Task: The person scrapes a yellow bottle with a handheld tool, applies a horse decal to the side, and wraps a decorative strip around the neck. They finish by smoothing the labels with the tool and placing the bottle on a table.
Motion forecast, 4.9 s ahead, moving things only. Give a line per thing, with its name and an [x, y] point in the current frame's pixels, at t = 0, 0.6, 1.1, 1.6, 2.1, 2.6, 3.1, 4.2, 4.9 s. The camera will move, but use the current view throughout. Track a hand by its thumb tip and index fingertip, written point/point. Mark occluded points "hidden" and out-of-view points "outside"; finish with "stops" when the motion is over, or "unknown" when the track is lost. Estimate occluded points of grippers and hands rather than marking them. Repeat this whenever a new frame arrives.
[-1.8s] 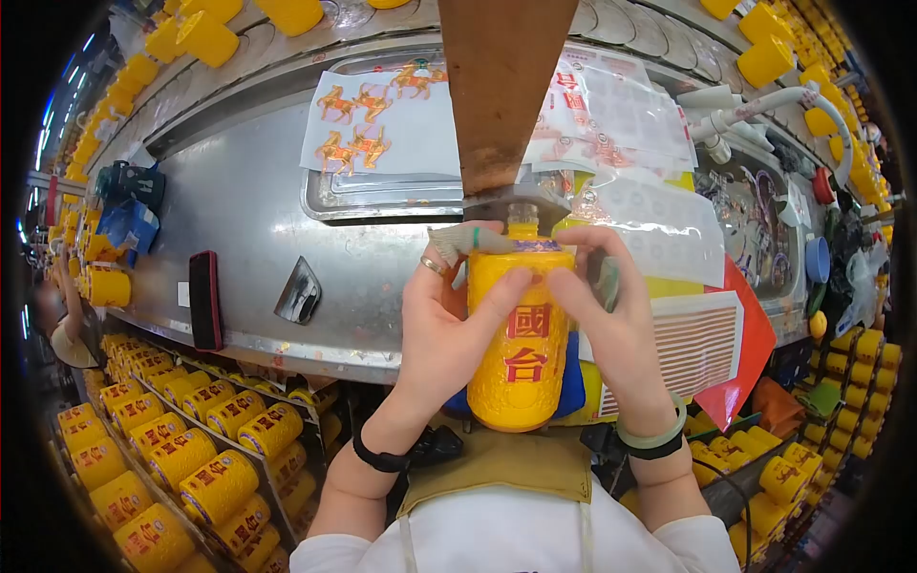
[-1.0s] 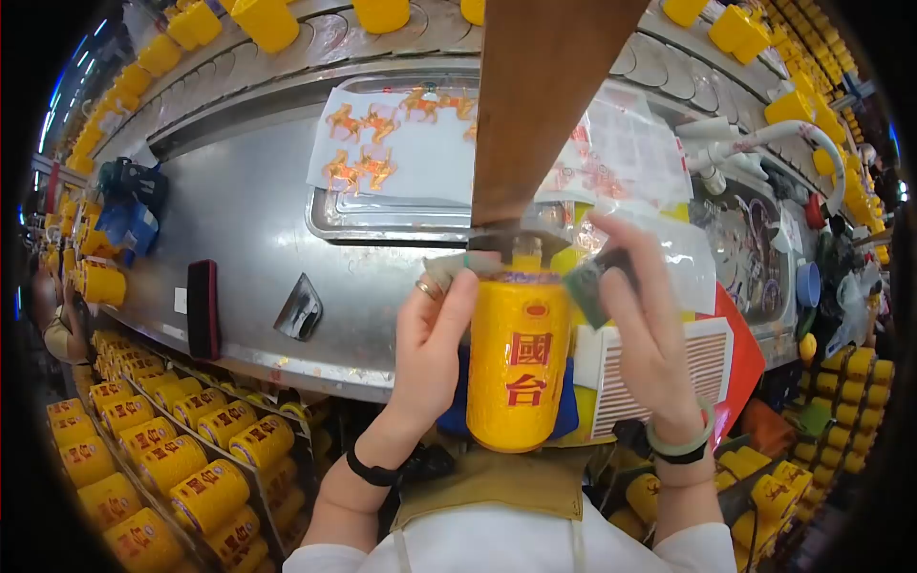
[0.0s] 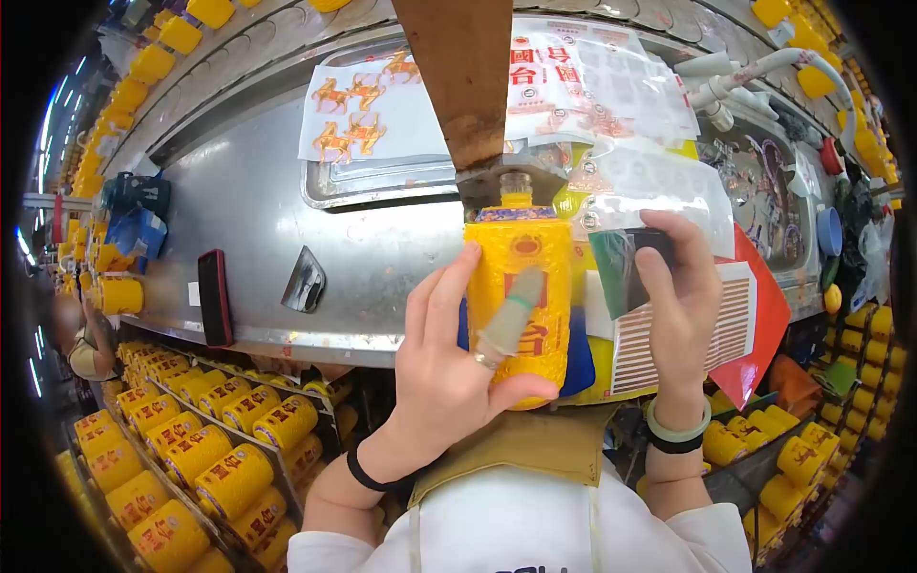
green and black scraper: [628, 266] [620, 281] [605, 297] [598, 298] [517, 373] [614, 333] [621, 304] [631, 327] [598, 322]
left hand: [558, 380]/[528, 290] [529, 374]/[493, 310] [557, 375]/[534, 314] [547, 369]/[524, 314] [427, 351]/[431, 287] [506, 439]/[466, 307] [542, 382]/[573, 351] [546, 392]/[514, 325] [549, 372]/[537, 278]
right hand: [641, 249]/[644, 214] [633, 268]/[634, 232] [619, 285]/[613, 248] [606, 285]/[604, 247] [520, 429]/[487, 419] [612, 336]/[626, 307] [623, 314]/[630, 276] [635, 330]/[658, 300] [607, 315]/[617, 281]

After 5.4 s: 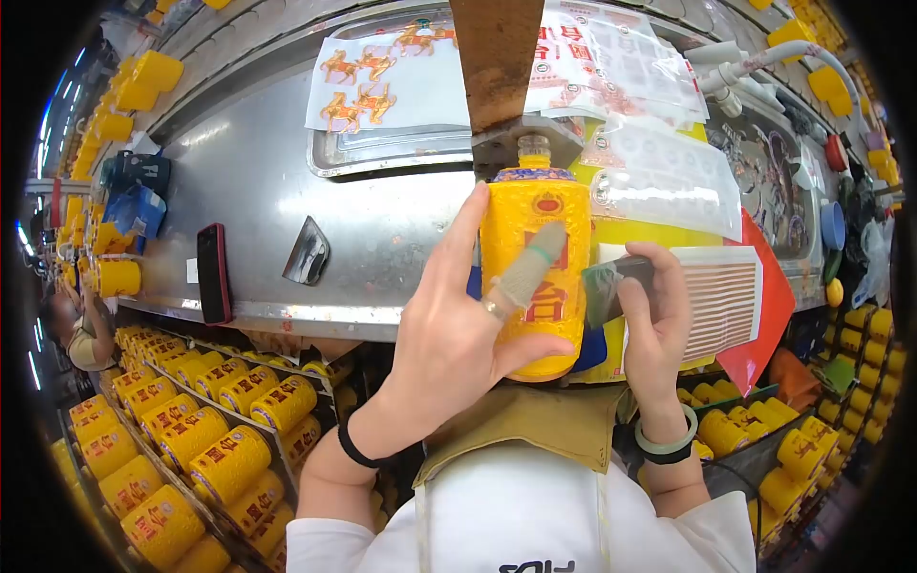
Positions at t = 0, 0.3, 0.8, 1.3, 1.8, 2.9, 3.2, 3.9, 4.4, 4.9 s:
green and black scraper: [615, 288] [615, 284] [625, 256] [635, 220] [655, 253] [613, 285] [596, 247] [636, 300] [674, 317] [648, 312]
left hand: [564, 335]/[543, 228] [549, 295]/[536, 197] [403, 253]/[411, 170] [436, 316]/[448, 217] [561, 386]/[513, 271] [563, 334]/[535, 248] [476, 315]/[471, 263] [329, 519]/[193, 322] unknown
right hand: [622, 280]/[629, 245] [624, 279]/[631, 244] [526, 325]/[496, 295] [632, 223]/[648, 178] [663, 246]/[677, 221] [616, 274]/[623, 239] [640, 250]/[647, 216] [654, 298]/[644, 269] [640, 311]/[651, 288] [624, 303]/[622, 285]

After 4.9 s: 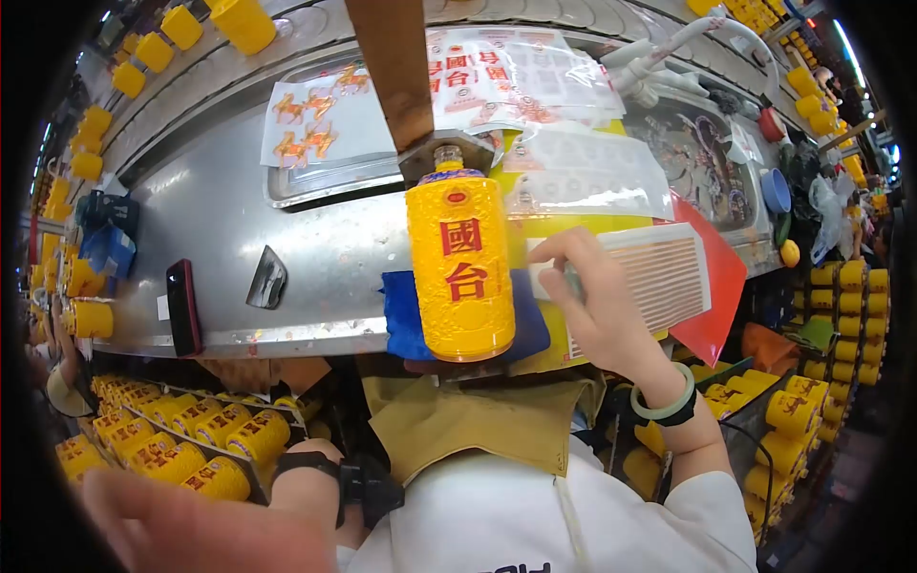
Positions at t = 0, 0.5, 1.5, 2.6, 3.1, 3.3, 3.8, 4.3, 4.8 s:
green and black scraper: [570, 281] [590, 246] [665, 212] [676, 176] [658, 149] [594, 241] [511, 269] [537, 290] [542, 298]
clear decal with round seal: hidden hidden hidden hidden hidden [529, 229] [466, 312] [473, 311] [474, 312]
right hand: [545, 277]/[540, 261] [558, 236]/[548, 216] [653, 213]/[652, 202] [670, 178]/[667, 169] [655, 151]/[656, 144] [580, 236]/[566, 231] [492, 289]/[486, 256] [473, 299]/[507, 287] [483, 304]/[511, 294]

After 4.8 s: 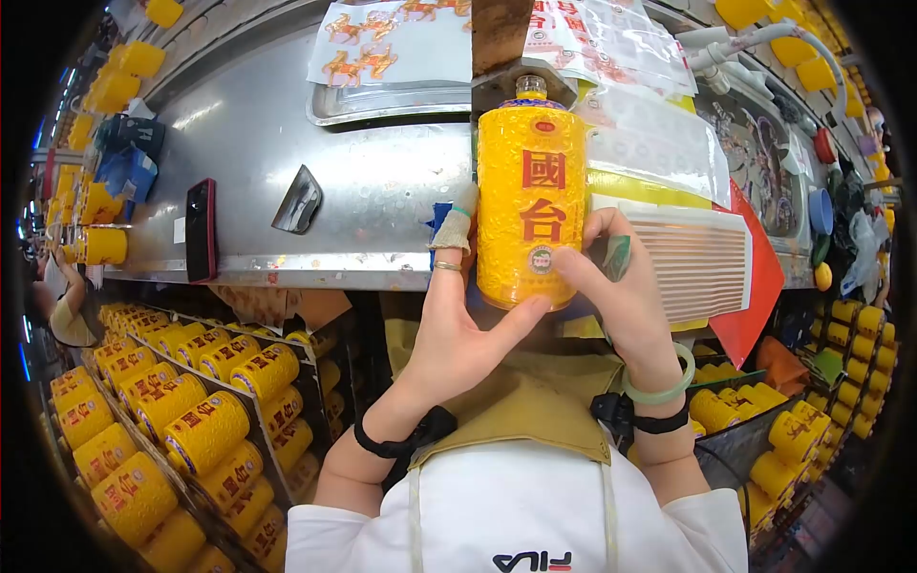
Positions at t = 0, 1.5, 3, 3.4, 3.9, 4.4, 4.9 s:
green and black scraper: [616, 256] [618, 256] [605, 200] [616, 292] [596, 335] [601, 326] [600, 324]
clear decal with round seal: [540, 259] [542, 260] [540, 261] [538, 260] [575, 258] [565, 256] [558, 259]
right hand: [553, 252]/[581, 247] [557, 250]/[581, 246] [624, 214]/[606, 180] [626, 281]/[628, 258] [601, 316]/[604, 298] [613, 307]/[615, 285] [609, 303]/[610, 285]

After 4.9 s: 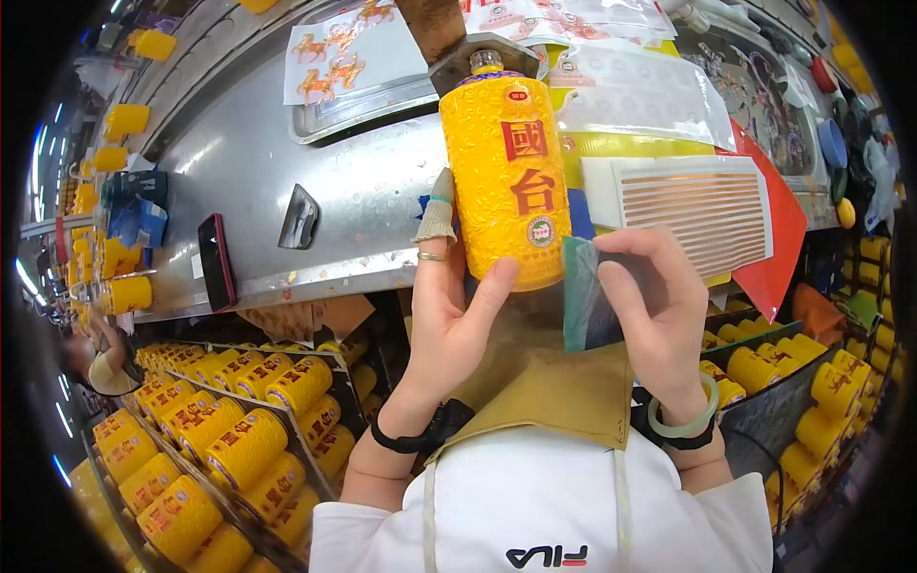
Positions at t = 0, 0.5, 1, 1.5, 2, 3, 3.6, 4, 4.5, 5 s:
green and black scraper: [596, 294] [566, 308] [616, 288] [597, 249] [606, 262] [515, 319] [532, 275] [535, 260] [503, 367] [599, 299]
clear decal with round seal: [540, 231] [541, 232] [500, 236] [501, 236] [501, 237] [539, 230] [551, 227] [527, 232] [506, 237] [504, 237]
left hand: [514, 263]/[459, 179] [491, 258]/[449, 183] [506, 278]/[451, 191] [501, 285]/[453, 199] [527, 296]/[537, 261] [514, 274]/[446, 203] [522, 273]/[447, 203] [515, 278]/[445, 206] [501, 280]/[439, 203] [502, 271]/[433, 196]
right hand: [603, 270]/[601, 250] [569, 290]/[567, 265] [604, 230]/[592, 211] [540, 262]/[563, 222] [560, 240]/[567, 222] [572, 351]/[543, 334] [572, 277]/[549, 252] [579, 308]/[556, 295] [552, 368]/[530, 362] [604, 286]/[611, 264]

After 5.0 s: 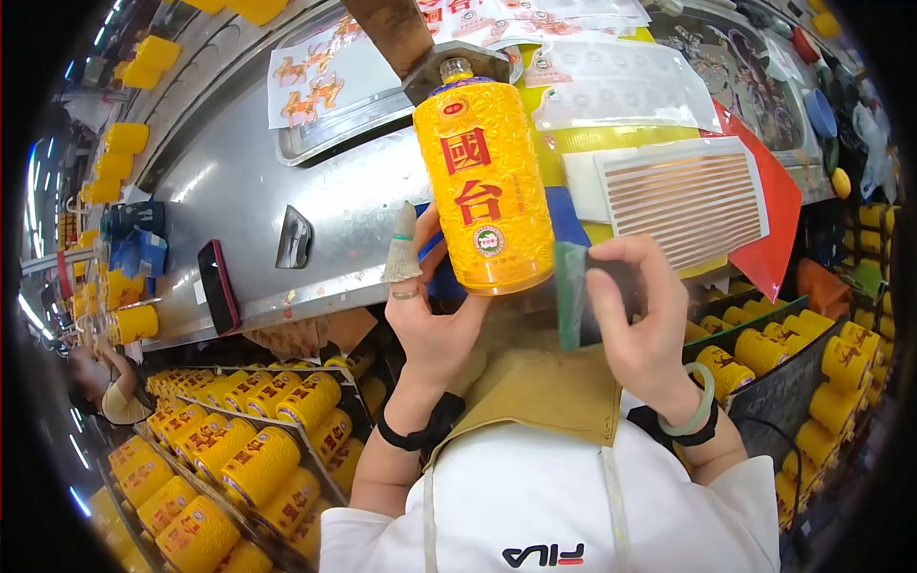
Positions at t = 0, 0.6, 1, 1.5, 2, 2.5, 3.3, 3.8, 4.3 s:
green and black scraper: [586, 295] [581, 305] [575, 305] [547, 313] [593, 261] [503, 166] [602, 123] [570, 185] [485, 145]
clear decal with round seal: [489, 241] [530, 230] [541, 225] [547, 223] [512, 234] [488, 241] [480, 243] [491, 242] [500, 242]
left hand: [490, 275]/[414, 207] [495, 276]/[434, 213] [500, 276]/[452, 213] [507, 276]/[449, 208] [497, 279]/[429, 214] [487, 283]/[423, 214] [472, 252]/[383, 165] [503, 195]/[435, 114] [519, 267]/[422, 163]
right hand: [591, 282]/[596, 259] [583, 287]/[588, 267] [578, 288]/[582, 270] [561, 294]/[563, 278] [603, 246]/[602, 217] [560, 168]/[539, 161] [620, 107]/[610, 60] [581, 166]/[562, 132] [546, 181]/[504, 146]

